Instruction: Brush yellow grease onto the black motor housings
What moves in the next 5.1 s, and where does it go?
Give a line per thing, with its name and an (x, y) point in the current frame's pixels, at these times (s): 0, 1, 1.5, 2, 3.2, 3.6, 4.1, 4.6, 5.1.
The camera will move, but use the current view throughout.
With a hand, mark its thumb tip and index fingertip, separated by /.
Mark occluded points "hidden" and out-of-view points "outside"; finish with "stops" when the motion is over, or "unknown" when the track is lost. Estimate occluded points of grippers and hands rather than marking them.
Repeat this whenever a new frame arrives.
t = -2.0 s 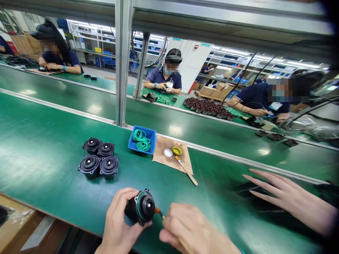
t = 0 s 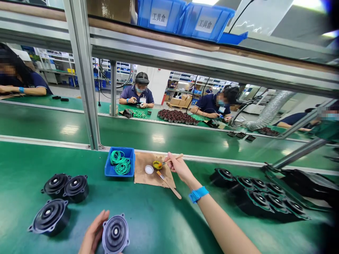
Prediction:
wooden-handled brush: (172, 159) (171, 168) (172, 169) (174, 160) (177, 173) (178, 178) (155, 220) (149, 226) (151, 232)
black motor housing: hidden hidden hidden (114, 236) (126, 238) (126, 238) (126, 239) (125, 238) (126, 233)
green rubber O-ring: hidden hidden hidden hidden hidden (120, 157) (125, 237) (125, 234) (126, 233)
right hand: (167, 151)/(165, 162) (167, 169)/(164, 170) (168, 170)/(165, 170) (175, 158)/(170, 159) (175, 170)/(169, 173) (176, 174)/(168, 178) (147, 240)/(140, 227) outside/(139, 234) (138, 247)/(146, 249)

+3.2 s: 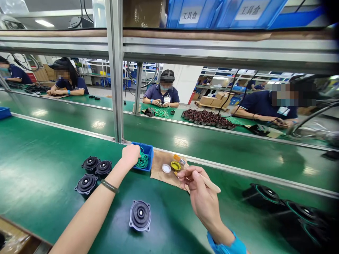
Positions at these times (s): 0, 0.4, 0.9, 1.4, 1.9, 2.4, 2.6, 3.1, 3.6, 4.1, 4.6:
wooden-handled brush: (196, 174) (197, 178) (167, 209) (162, 214) (163, 219) (160, 227) (188, 209) (173, 209) (173, 208) (178, 208) (182, 209)
black motor housing: (140, 215) (140, 215) (140, 216) (139, 216) (141, 213) (140, 211) (140, 214) (141, 219) (142, 224) (146, 228) (147, 226)
green rubber O-ring: hidden (140, 150) (140, 215) (139, 213) (141, 213) (140, 211) (141, 214) (142, 218) (144, 223) (148, 228) (151, 228)
left hand: (142, 156)/(139, 151) (140, 151)/(138, 153) (139, 230)/(139, 205) (139, 232)/(139, 202) (137, 224)/(136, 210) (132, 223)/(135, 214) (139, 225)/(131, 196) (143, 232)/(135, 204) (143, 238)/(137, 206) (147, 234)/(143, 210) (141, 226)/(147, 217)
right hand: (194, 170)/(187, 172) (194, 173)/(185, 176) (158, 222)/(154, 211) (146, 237)/(152, 217) (150, 226)/(157, 231) (154, 234)/(148, 236) (182, 207)/(173, 205) (171, 200)/(164, 219) (170, 203)/(164, 216) (174, 206)/(167, 220) (174, 205)/(171, 220)

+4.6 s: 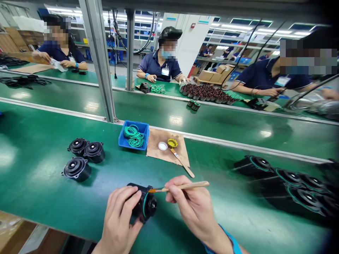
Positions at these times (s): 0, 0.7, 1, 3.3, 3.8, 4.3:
wooden-handled brush: (179, 188) (164, 225) (203, 195) (234, 153) (137, 134) (159, 176)
black motor housing: (142, 202) (138, 198) (139, 199) (267, 185) stops
black motor housing: (77, 169) (77, 169) (77, 169) (125, 193) (132, 199) (139, 201)
green rubber O-ring: (146, 205) (143, 198) (140, 200) hidden hidden (141, 195)
left hand: (136, 203)/(142, 195) (147, 204)/(136, 187) (143, 214)/(131, 189) (130, 203)/(120, 175) (132, 214)/(127, 182) (137, 216)/(129, 186)
right hand: (171, 184)/(167, 198) (166, 229)/(159, 241) (194, 195)/(176, 192) (217, 148)/(221, 151) (137, 136)/(136, 139) (141, 180)/(151, 181)

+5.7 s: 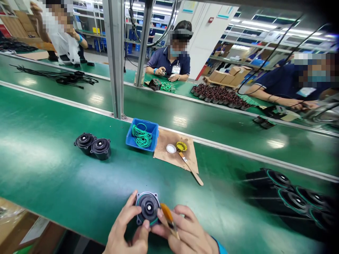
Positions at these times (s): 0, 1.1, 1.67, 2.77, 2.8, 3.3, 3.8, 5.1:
wooden-handled brush: (171, 224) (199, 228) hidden (171, 205) (170, 203) (187, 200) (176, 201) (188, 185)
black motor housing: (147, 210) (143, 209) (142, 210) (146, 217) (146, 217) (145, 223) (146, 224) (180, 193)
green rubber O-ring: (148, 210) (144, 209) (144, 209) (150, 213) (150, 213) (148, 221) (149, 225) (175, 189)
left hand: (137, 219)/(138, 209) (146, 225)/(142, 189) (147, 227)/(143, 191) (152, 219)/(146, 199) (152, 219)/(146, 200) (150, 228)/(143, 204) (141, 223)/(143, 210) unknown
right hand: (169, 235)/(159, 237) (190, 225)/(172, 222) unknown

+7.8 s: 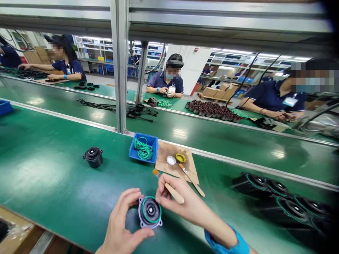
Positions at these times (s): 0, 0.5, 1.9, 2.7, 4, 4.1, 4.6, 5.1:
wooden-handled brush: (168, 186) (174, 213) (197, 203) (183, 208) (205, 222) (203, 223) (202, 243) (206, 206)
black motor housing: (150, 212) (150, 213) (148, 211) (149, 217) (150, 223) (151, 224) (150, 222) (148, 203)
green rubber O-ring: (151, 210) (150, 213) (149, 211) (150, 216) (157, 227) (157, 227) (157, 224) (155, 204)
left hand: (152, 231)/(141, 195) (152, 232)/(144, 206) (156, 226)/(142, 199) (159, 234)/(143, 201) (145, 226)/(151, 222) (145, 228)/(152, 224) (145, 226)/(154, 217) (144, 206)/(149, 195)
right hand: (157, 198)/(162, 195) (157, 229)/(166, 218) (197, 198)/(188, 210) (179, 204)/(173, 221) (189, 224)/(184, 228) (186, 223)/(181, 227) (184, 247)/(173, 238) (192, 203)/(187, 216)

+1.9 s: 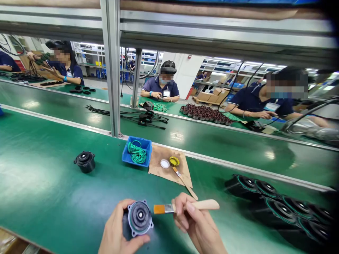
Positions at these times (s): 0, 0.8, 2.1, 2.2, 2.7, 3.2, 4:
wooden-handled brush: (186, 207) (173, 212) (192, 226) (190, 227) (188, 248) (191, 209) (151, 210)
black motor housing: (139, 217) (141, 223) (141, 229) (141, 230) (141, 228) (139, 208) (133, 191)
green rubber O-ring: (140, 217) (141, 222) (147, 233) (148, 234) (148, 231) (145, 209) (136, 190)
left hand: (147, 232)/(133, 204) (149, 241)/(134, 206) (136, 233)/(142, 229) (135, 235)/(142, 230) (135, 233)/(144, 223) (134, 211)/(140, 200) (135, 200)/(131, 181)
right hand: (187, 202)/(178, 214) (168, 208)/(164, 227) (177, 228)/(172, 233) (174, 228)/(170, 232) (170, 253)/(161, 244) (178, 206)/(173, 220) (148, 211)/(145, 221)

